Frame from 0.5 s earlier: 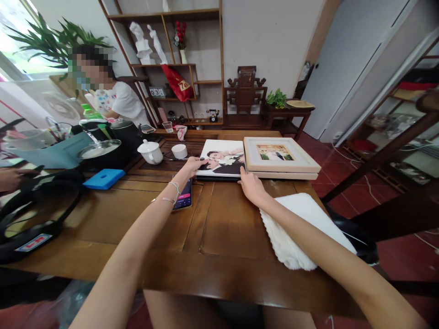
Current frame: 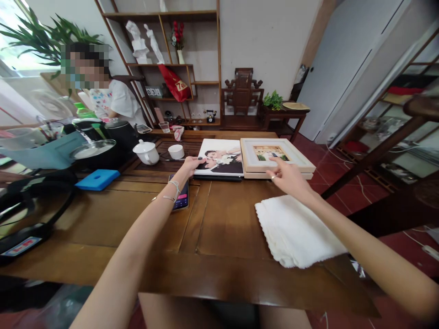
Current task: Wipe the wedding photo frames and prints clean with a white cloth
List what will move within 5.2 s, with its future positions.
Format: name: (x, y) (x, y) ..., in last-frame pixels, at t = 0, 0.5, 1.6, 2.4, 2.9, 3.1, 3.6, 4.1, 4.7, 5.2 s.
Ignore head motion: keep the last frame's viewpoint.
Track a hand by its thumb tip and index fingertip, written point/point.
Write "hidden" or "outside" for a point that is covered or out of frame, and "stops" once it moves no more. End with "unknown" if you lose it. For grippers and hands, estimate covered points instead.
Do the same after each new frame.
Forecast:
wooden frame with golden wedding photo: (272, 153) (272, 153) (275, 151) (213, 183) (219, 231) (227, 243) (263, 240) (264, 232) stops
white cloth: (298, 230) (298, 230) (298, 230) (298, 230) (301, 217) (311, 212) (360, 230) (328, 232) (352, 214) (295, 241)
right hand: (269, 173)/(267, 160) (308, 165)/(307, 158) (306, 155)/(309, 157) (316, 262)/(296, 211) (286, 239)/(272, 215) (310, 214)/(299, 202) (382, 235)/(355, 224) (346, 229)/(321, 220) (364, 214)/(356, 205) (308, 273)/(273, 240)

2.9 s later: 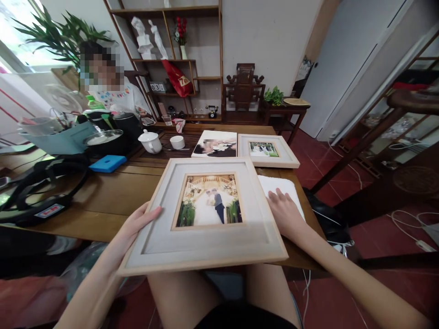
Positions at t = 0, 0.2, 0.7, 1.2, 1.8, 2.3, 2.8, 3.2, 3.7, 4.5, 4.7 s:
wooden frame with golden wedding photo: (209, 200) (214, 209) (245, 209) (248, 205) stops
white cloth: (283, 196) (291, 190) (334, 207) (305, 208) (324, 190) (274, 212) (279, 190) (262, 224) (260, 198) (236, 239) (251, 238)
left hand: (167, 207)/(168, 204) (173, 213)/(174, 208) (211, 207)/(208, 204) (218, 204)/(214, 201) (220, 212)/(229, 196) (215, 213)/(228, 199) (216, 205)/(227, 195) (217, 207)/(227, 192) (217, 206)/(227, 192) (211, 199)/(222, 186) (215, 201)/(224, 188)
right hand: (268, 213)/(258, 194) (288, 190)/(280, 181) (347, 207)/(331, 202) (317, 202)/(300, 198) (330, 187)/(327, 182) (280, 235)/(254, 211) (279, 206)/(265, 188) (276, 250)/(248, 222) (260, 219)/(245, 199) (229, 268)/(217, 235) (263, 265)/(233, 237)

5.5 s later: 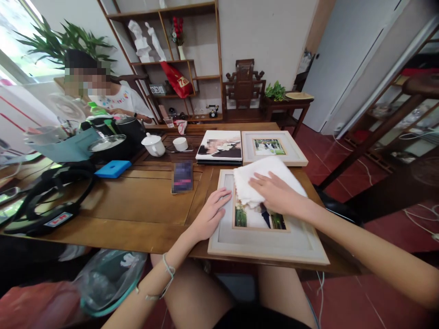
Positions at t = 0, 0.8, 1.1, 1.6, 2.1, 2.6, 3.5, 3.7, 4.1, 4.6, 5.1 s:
white cloth: (265, 183) (281, 182) (281, 240) (285, 185) (279, 203) (270, 224) (299, 246) (287, 195) (289, 228) (282, 177) (263, 235)
right hand: (268, 196)/(249, 183) (281, 199)/(266, 179) (289, 268)/(260, 239) (282, 201)/(266, 179) (289, 226)/(259, 202) (284, 246)/(250, 222) (324, 282)/(277, 247) (289, 214)/(269, 193) (293, 252)/(268, 228) (280, 193)/(268, 174) (274, 265)/(248, 234)

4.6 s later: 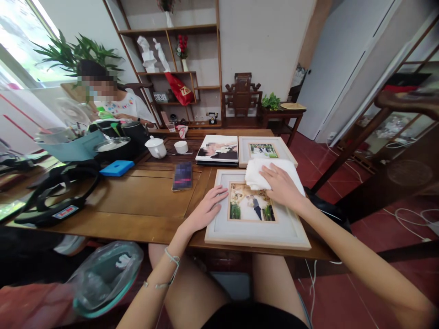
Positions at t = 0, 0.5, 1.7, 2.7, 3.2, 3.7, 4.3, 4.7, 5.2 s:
white cloth: (272, 176) (254, 224) (253, 176) (285, 198) (265, 181) (254, 236) (271, 195) (265, 202) (277, 222)
right hand: (270, 190)/(260, 174) (262, 248)/(240, 224) (256, 185)/(245, 175) (277, 218)/(262, 196) (263, 197)/(252, 176) (266, 264)/(237, 232) (268, 213)/(256, 192) (267, 224)/(250, 200) (288, 240)/(262, 219)

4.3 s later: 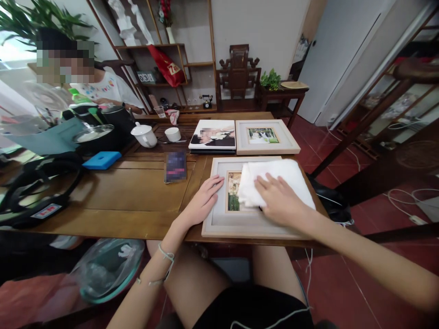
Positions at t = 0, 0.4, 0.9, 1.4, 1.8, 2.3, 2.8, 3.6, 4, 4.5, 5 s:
white cloth: (273, 185) (267, 193) (280, 214) (267, 165) (275, 220) (271, 160) (258, 215) (246, 213) (291, 197) (245, 205) (238, 164)
right hand: (270, 204)/(256, 181) (269, 215)/(250, 190) (292, 233)/(263, 211) (272, 180)/(255, 163) (287, 247)/(253, 214) (271, 176)/(259, 156) (271, 243)/(241, 214) (225, 237)/(219, 211) (287, 214)/(272, 201) (237, 226)/(231, 219) (234, 174)/(226, 169)

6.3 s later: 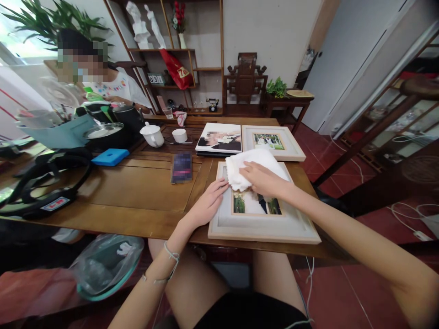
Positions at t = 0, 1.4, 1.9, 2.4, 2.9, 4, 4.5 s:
white cloth: (254, 170) (280, 166) (270, 177) (281, 216) (283, 185) (283, 187) (284, 204)
right hand: (254, 181)/(242, 179) (283, 179)/(267, 164) (275, 192)/(256, 178) (281, 239)/(263, 227) (275, 200)/(266, 192) (285, 201)/(267, 191) (282, 223)/(268, 213)

